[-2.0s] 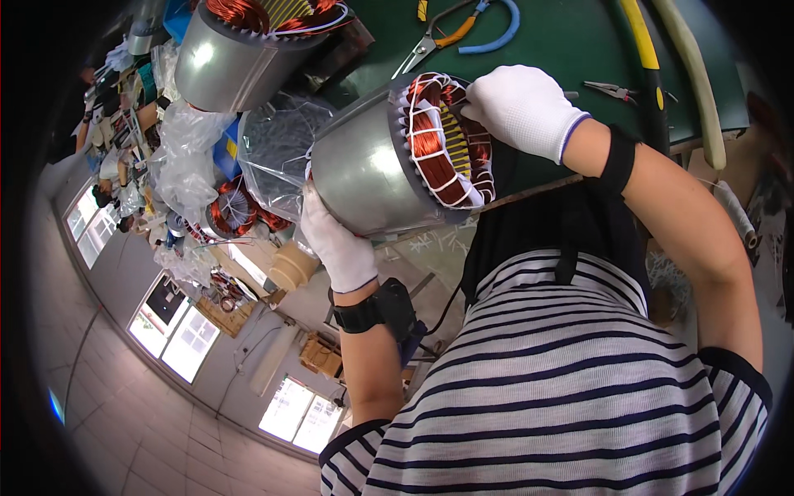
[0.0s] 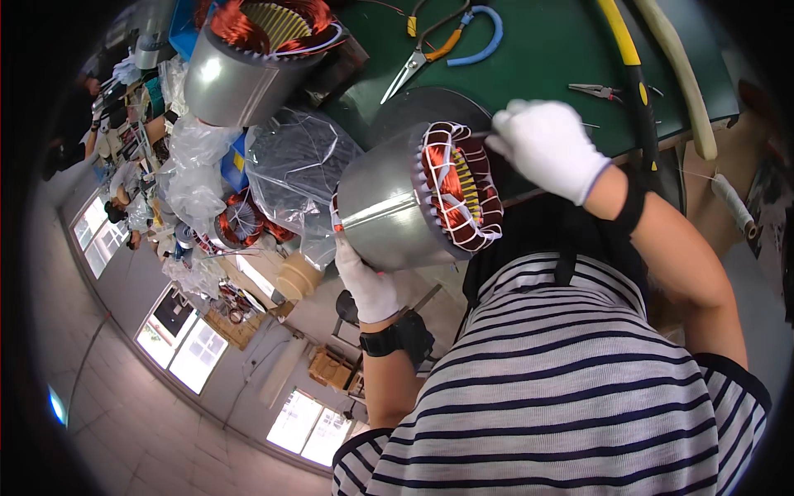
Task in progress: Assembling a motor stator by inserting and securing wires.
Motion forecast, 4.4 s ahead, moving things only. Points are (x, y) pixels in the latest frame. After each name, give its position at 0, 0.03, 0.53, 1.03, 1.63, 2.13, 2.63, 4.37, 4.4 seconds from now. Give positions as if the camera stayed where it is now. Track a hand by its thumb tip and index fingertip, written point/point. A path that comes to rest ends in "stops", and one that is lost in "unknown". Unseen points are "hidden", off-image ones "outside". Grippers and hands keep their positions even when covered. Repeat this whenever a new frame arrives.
steel motor stator with laced copper windings and lead wires: (416, 196) (416, 195) (379, 209) (407, 183) (412, 180) (412, 180) (412, 180) (409, 207) (409, 209)
flat grey metal strip: (484, 134) (489, 121) (534, 47) stops
left hand: (337, 232)/(348, 202) (336, 232)/(350, 203) (324, 223)/(341, 202) (477, 222)/(445, 205) (539, 303)/(542, 304) (507, 335)/(523, 333) (430, 302)/(432, 299) (433, 227)/(408, 197) (433, 230)/(409, 197)
right hand: (496, 144)/(508, 131) (493, 138)/(505, 120) (419, 147)/(419, 160) (510, 139)/(496, 126) (634, 159)/(629, 160) (621, 173)/(616, 171) (509, 132)/(512, 95) (462, 201)/(456, 194) (463, 204)/(456, 197)

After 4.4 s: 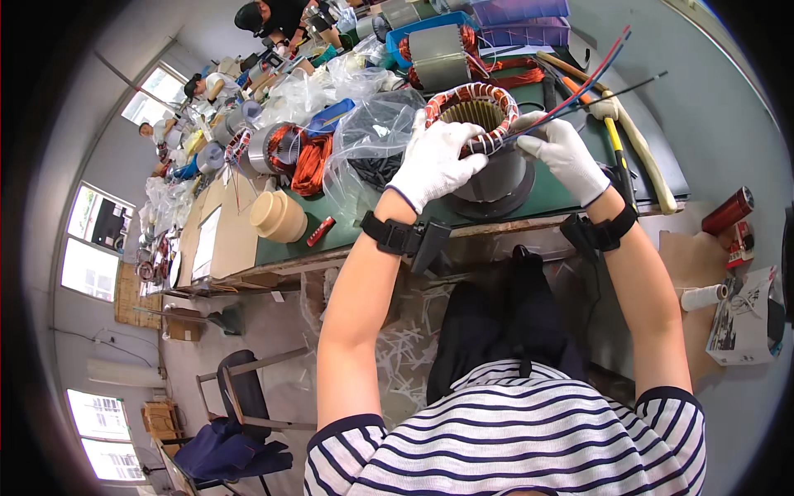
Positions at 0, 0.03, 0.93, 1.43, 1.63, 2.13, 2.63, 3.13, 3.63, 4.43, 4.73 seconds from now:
left hand: (483, 158)/(480, 133) (484, 157)/(482, 133) (518, 94)/(519, 88) outside/(512, 10) outside (500, 164)/(494, 133) (498, 159)/(488, 137) (498, 153)/(483, 134) (494, 153)/(492, 127) (490, 152)/(490, 135) (493, 152)/(491, 128)
right hand: (518, 135)/(514, 137) (518, 137)/(514, 138) (499, 119)/(499, 114) (498, 101)/(502, 99) (499, 109)/(497, 101) (513, 135)/(506, 131) (503, 128)/(502, 133) (508, 126)/(505, 131) (514, 153)/(514, 145) (522, 134)/(513, 141) (516, 145)/(512, 144)

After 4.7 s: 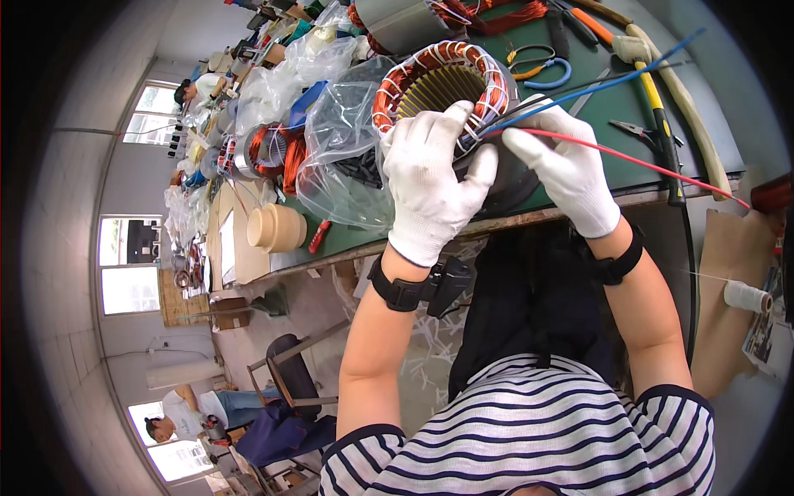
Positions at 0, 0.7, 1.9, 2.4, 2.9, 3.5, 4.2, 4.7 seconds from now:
steel motor stator with laced copper windings and lead wires: (449, 105) (449, 110) (442, 129) (448, 108) (444, 107) (444, 105) (458, 110) (457, 111)
left hand: (477, 140)/(467, 107) (478, 142)/(469, 111) outside (477, 159)/(469, 110) (466, 128)/(454, 120) (438, 134)/(441, 136) (322, 103)/(381, 131) (311, 102)/(371, 127)
right hand: (508, 128)/(503, 124) (517, 113)/(514, 133) (498, 100)/(497, 95) (495, 113)/(490, 114) (503, 116)/(501, 123) (496, 159)/(491, 135) (516, 104)/(509, 91) (505, 113)/(496, 97)

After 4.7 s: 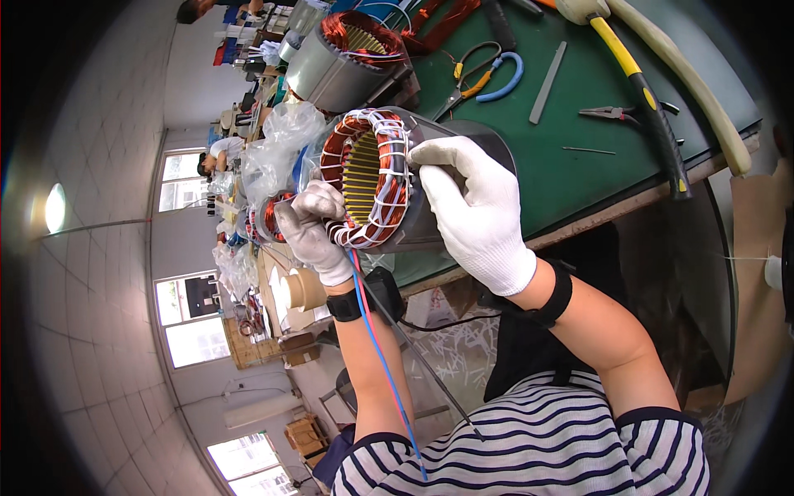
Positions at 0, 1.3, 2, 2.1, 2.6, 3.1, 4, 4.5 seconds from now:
steel motor stator with laced copper windings and lead wires: (391, 179) (401, 181) (403, 185) (402, 183) (389, 185) (386, 178) (415, 212) (367, 217)
left hand: (269, 213)/(329, 212) (296, 214)/(347, 206) (304, 216)/(351, 205) (304, 215)/(350, 205) (332, 219)/(370, 208) (416, 209)/(393, 196) (307, 174)/(323, 125) (167, 143)/(199, 114)
right hand: (429, 170)/(414, 156) (431, 142)/(423, 132) (428, 173)/(430, 147) (425, 184)/(427, 139) (427, 205)/(423, 176) (394, 183)/(406, 180) (389, 178)/(415, 163) (336, 181)/(344, 157)

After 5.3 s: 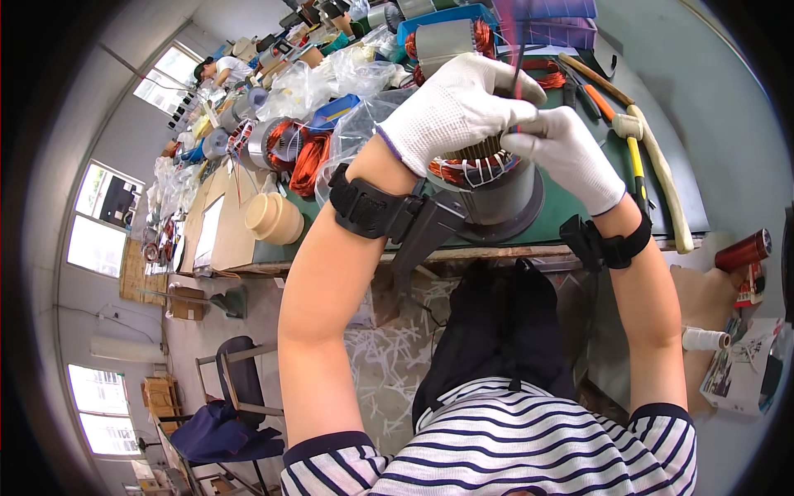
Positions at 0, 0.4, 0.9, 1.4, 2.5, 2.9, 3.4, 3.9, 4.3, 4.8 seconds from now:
steel motor stator with laced copper windings and lead wires: (488, 171) (480, 151) stops
clear plastic bag of black sleeves: (357, 134) (357, 134) (357, 134) (357, 134) (357, 134) (357, 134) (357, 134) (378, 133) (354, 119) (382, 168)
left hand: (535, 116)/(532, 99) (495, 177)/(503, 159) (486, 186)/(494, 178) (422, 216)/(414, 197) (415, 202)/(403, 184) (344, 221)/(308, 204) (368, 236)/(355, 212) (371, 162)/(373, 145) (333, 109)/(342, 96) (340, 177)/(316, 158)
right hand: (504, 140)/(499, 133) (522, 158)/(519, 158) (543, 217)/(542, 194) (551, 192)/(552, 182) (543, 240)/(552, 207) (543, 227)/(544, 211) (630, 202)/(638, 178) (570, 232)/(573, 200) (578, 232)/(571, 211) (592, 229)/(591, 215)

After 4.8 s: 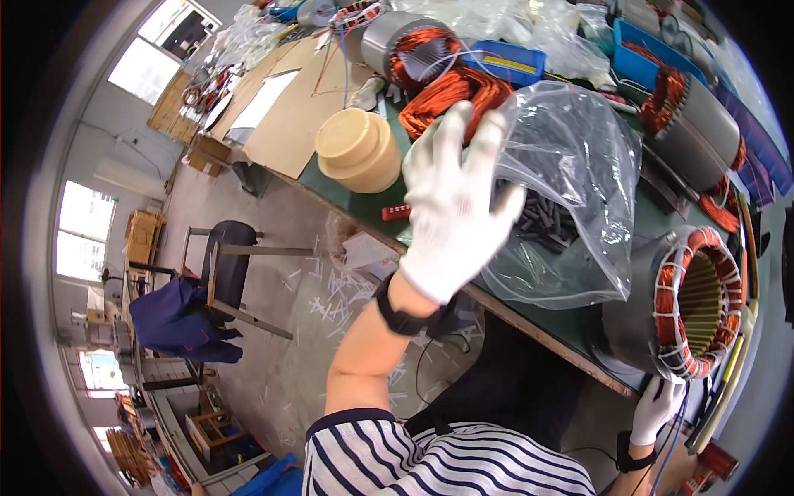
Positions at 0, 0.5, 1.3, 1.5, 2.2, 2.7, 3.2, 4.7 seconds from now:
beige stepped cylindrical shaping plug: (359, 150) (360, 135) (333, 131) stops
thin metal tool with orange-brown handle: hidden hidden hidden hidden hidden hidden (342, 72) (727, 352)
left hand: (511, 176)/(499, 127) (389, 143)/(367, 109) (415, 101)/(409, 106) (426, 101)/(416, 112) (393, 106)/(385, 106) (403, 110)/(391, 110) (369, 89)/(359, 93) (683, 342)/(684, 332)
right hand: (663, 378)/(671, 366) (663, 380)/(674, 367) (659, 379)/(666, 366) (661, 380)/(669, 367) (655, 387)/(665, 377) (654, 380)/(664, 365) (655, 367)/(666, 358) (743, 348)/(727, 341)

